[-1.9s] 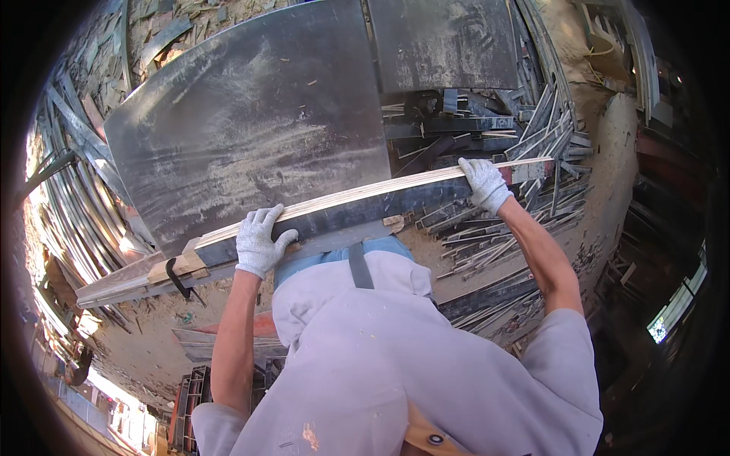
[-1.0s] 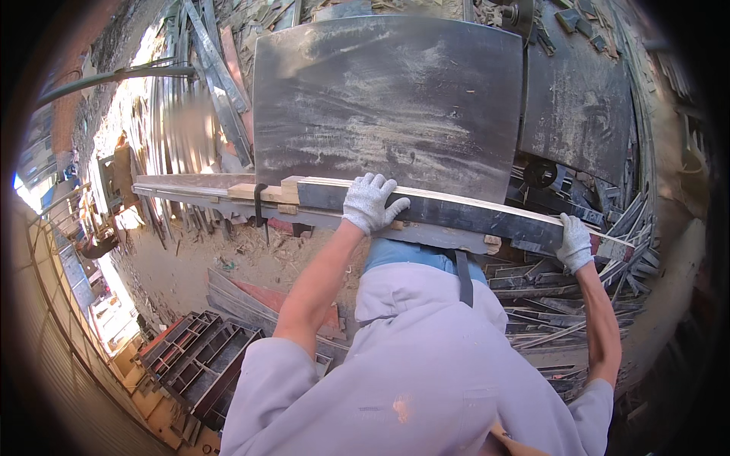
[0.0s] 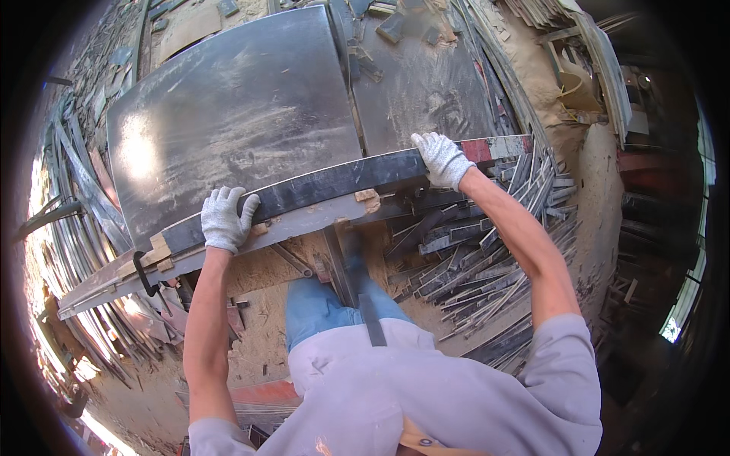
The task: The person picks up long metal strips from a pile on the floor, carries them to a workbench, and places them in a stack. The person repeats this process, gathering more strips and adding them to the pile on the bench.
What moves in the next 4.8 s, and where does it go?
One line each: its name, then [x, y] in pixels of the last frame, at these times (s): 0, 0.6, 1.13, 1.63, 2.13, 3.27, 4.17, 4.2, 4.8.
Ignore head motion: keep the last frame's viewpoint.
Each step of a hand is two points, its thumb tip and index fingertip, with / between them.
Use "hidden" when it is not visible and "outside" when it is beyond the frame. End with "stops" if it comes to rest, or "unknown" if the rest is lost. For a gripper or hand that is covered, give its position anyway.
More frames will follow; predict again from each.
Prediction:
bundle of black plywood strips: [331, 182] [328, 178] [333, 173] [335, 170] [328, 159] [261, 217] [196, 92] [200, 87] [192, 75]
sliding metal saw table: [234, 120] [227, 114] [227, 111] [232, 109] [230, 106] [218, 143] [234, 114] stops
left hand: [255, 199]/[242, 193] [299, 233]/[295, 172] [295, 227]/[296, 169] [295, 223]/[297, 168] [293, 214]/[295, 159] [324, 227]/[303, 168] [216, 83]/[202, 88] [213, 81]/[200, 85] [248, 94]/[222, 81]
right hand: [429, 164]/[417, 137] [425, 159]/[416, 143] [424, 153]/[416, 137] [425, 150]/[417, 134] [424, 146]/[418, 129] [370, 176]/[375, 172] [443, 98]/[459, 58] [444, 90]/[459, 48] [422, 58]/[423, 34]

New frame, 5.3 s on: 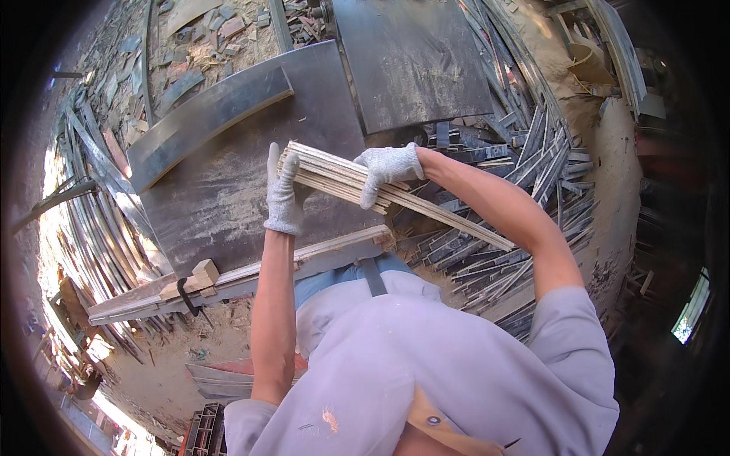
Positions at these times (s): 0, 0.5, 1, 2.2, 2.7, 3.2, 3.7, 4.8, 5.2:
short black plywood offcuts: [336, 177] [292, 203] [225, 210] [345, 203] [351, 215] [349, 218] [358, 217] [349, 146] [333, 117]
red and white painted strips: [416, 205] [372, 198] [393, 192] [442, 86] stops
sliding metal saw table: [257, 165] [257, 165] [257, 165] [257, 165] [257, 165] [257, 165] [257, 165] [239, 111] [228, 90]
left hand: [292, 157]/[279, 146] [239, 196]/[238, 185] [179, 214]/[183, 208] [307, 196]/[304, 205] [321, 224]/[323, 213] [313, 225]/[315, 216] [356, 262]/[343, 206] [351, 209]/[339, 160] [340, 183]/[326, 133]
right hand: [366, 209]/[355, 191] [375, 232]/[357, 186] [469, 221]/[453, 197] [378, 207]/[372, 191] [385, 213]/[384, 190] [383, 213]/[383, 193] [377, 216]/[384, 191] [346, 194]/[348, 207] [334, 170]/[339, 174]

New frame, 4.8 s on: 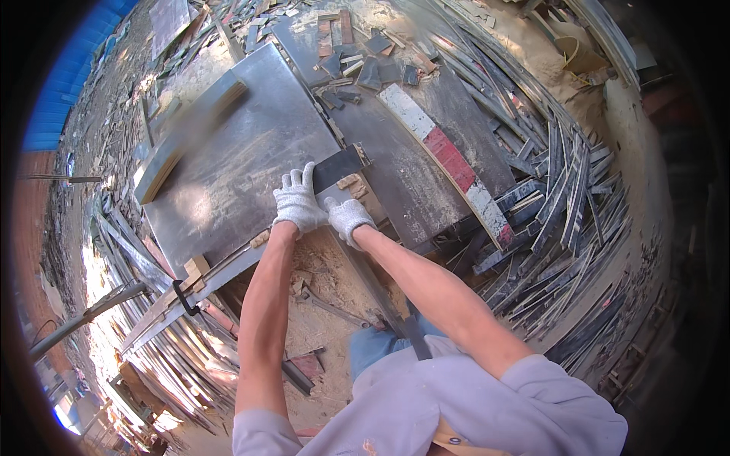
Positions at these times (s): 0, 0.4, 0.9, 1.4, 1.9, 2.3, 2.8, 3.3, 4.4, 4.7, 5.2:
short black plywood offcuts: [332, 170] [315, 149] [335, 217] [448, 288] hidden hidden hidden hidden hidden hidden hidden
red and white painted strips: [449, 160] [449, 160] [449, 160] [449, 160] [449, 160] [376, 75] [354, 114] [380, 112] [369, 103] [382, 49] [286, 174]
sliding metal saw table: [240, 154] [233, 143] [248, 193] [254, 178] stops
left hand: [328, 209]/[308, 164] [315, 187]/[294, 144] [315, 235]/[312, 213] [374, 271]/[371, 233] [297, 238]/[282, 214] [259, 270]/[240, 258] [324, 183]/[329, 188] [374, 171]/[366, 160] [317, 133]/[289, 55] [349, 183]/[322, 145] [266, 212]/[256, 198]
right hand: [324, 200]/[334, 218] [308, 178]/[320, 188] [345, 247]/[360, 255] [460, 293]/[463, 287] [577, 216]/[588, 212] [422, 158]/[439, 137] [399, 195]/[386, 194] [375, 198]/[369, 214] [399, 184]/[401, 153] [355, 108]/[356, 89] [375, 140]/[384, 133]

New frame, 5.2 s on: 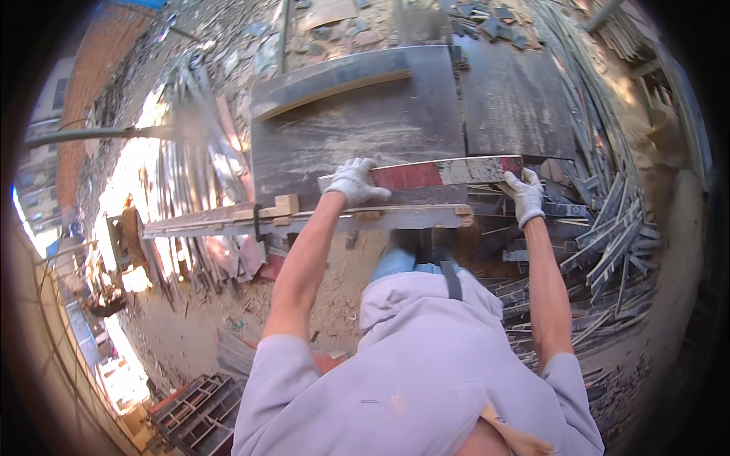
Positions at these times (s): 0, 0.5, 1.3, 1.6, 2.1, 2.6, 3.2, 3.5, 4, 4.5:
red and white painted strips: [422, 174] [390, 208] [374, 229] [373, 209] [368, 169] [368, 138] [366, 192] [365, 236] [345, 241] [333, 149]
sliding metal saw table: [356, 131] [356, 131] [364, 135] [365, 118] [362, 105] [367, 92] [372, 164] [385, 230] [388, 275] [388, 275]
left hand: [381, 190]/[371, 168] [380, 201]/[379, 178] [397, 201]/[396, 187] [400, 191]/[396, 180] [399, 174]/[392, 168] [393, 159]/[386, 155] [401, 227]/[394, 219] [409, 298]/[401, 275] [372, 319]/[372, 309] [352, 240]/[342, 217]
right hand: [504, 172]/[512, 165] [467, 197]/[478, 196] [464, 202]/[471, 199] [469, 193]/[482, 181] [416, 199]/[416, 179] [408, 184]/[406, 166] [451, 250]/[470, 237] [457, 291]/[467, 287] [457, 353]/[470, 337] [477, 355]/[486, 354]

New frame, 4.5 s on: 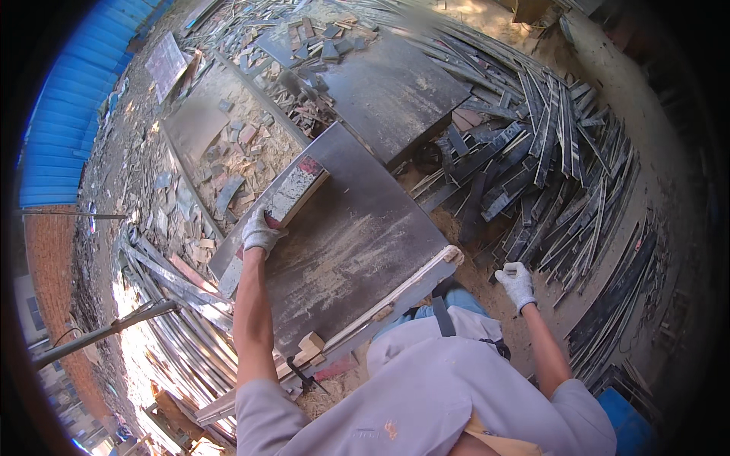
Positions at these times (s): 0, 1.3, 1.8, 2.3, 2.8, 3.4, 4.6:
left hand: [284, 231]/[267, 216] [460, 305]/[454, 289] [562, 339]/[558, 328] [585, 356]/[581, 349] [581, 364]/[576, 358] [561, 337]/[557, 330] [577, 333]/[571, 332]
right hand: [495, 275]/[504, 269] [507, 400]/[504, 401] [517, 424]/[512, 428] [572, 409]/[568, 411] [584, 383]/[582, 385] [567, 345]/[571, 347] [582, 329]/[577, 332]

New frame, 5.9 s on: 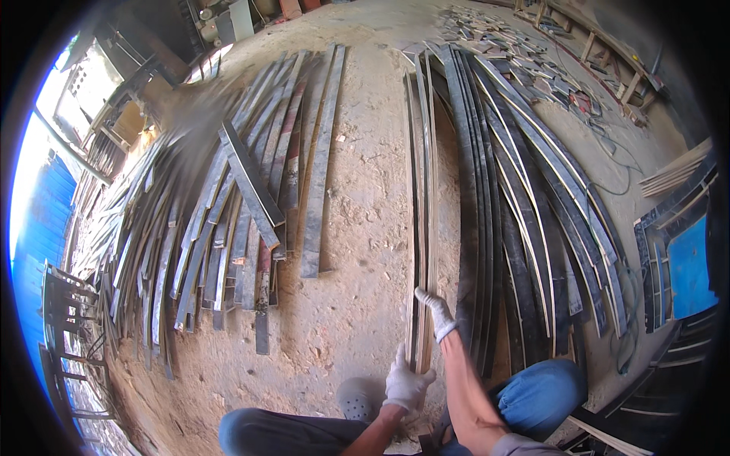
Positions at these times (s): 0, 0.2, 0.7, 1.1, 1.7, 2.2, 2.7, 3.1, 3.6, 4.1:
bunch of long dark strips: [422, 205] [414, 217] [374, 194] [391, 191] [395, 194] [397, 175] [393, 182] [398, 192] [398, 206] [398, 206]
long grey plywood strip: [323, 160] [323, 160] [323, 160] [323, 160] [327, 153] [360, 133] [359, 137] [351, 179] [350, 213] [349, 217]
long grey plywood strip: [308, 142] [308, 142] [308, 142] [305, 160] [366, 159] [366, 159] [357, 155] [356, 193] [360, 216] [356, 218]
left hand: [433, 374]/[402, 349] [427, 395]/[396, 366] [411, 328]/[381, 301] [301, 248]/[290, 259] [329, 228]/[313, 228] [380, 245]/[359, 242] [369, 248]/[359, 251] [366, 314]/[370, 311] [383, 334]/[384, 327] [379, 346]/[376, 340]
right hand: [419, 291]/[410, 300] [410, 321]/[408, 324] [377, 269]/[399, 263] [395, 277]/[423, 252] [392, 280]/[419, 257] [394, 281]/[420, 257] [389, 279]/[416, 256] [389, 277]/[418, 252] [372, 304]/[381, 296] [377, 305]/[395, 290]

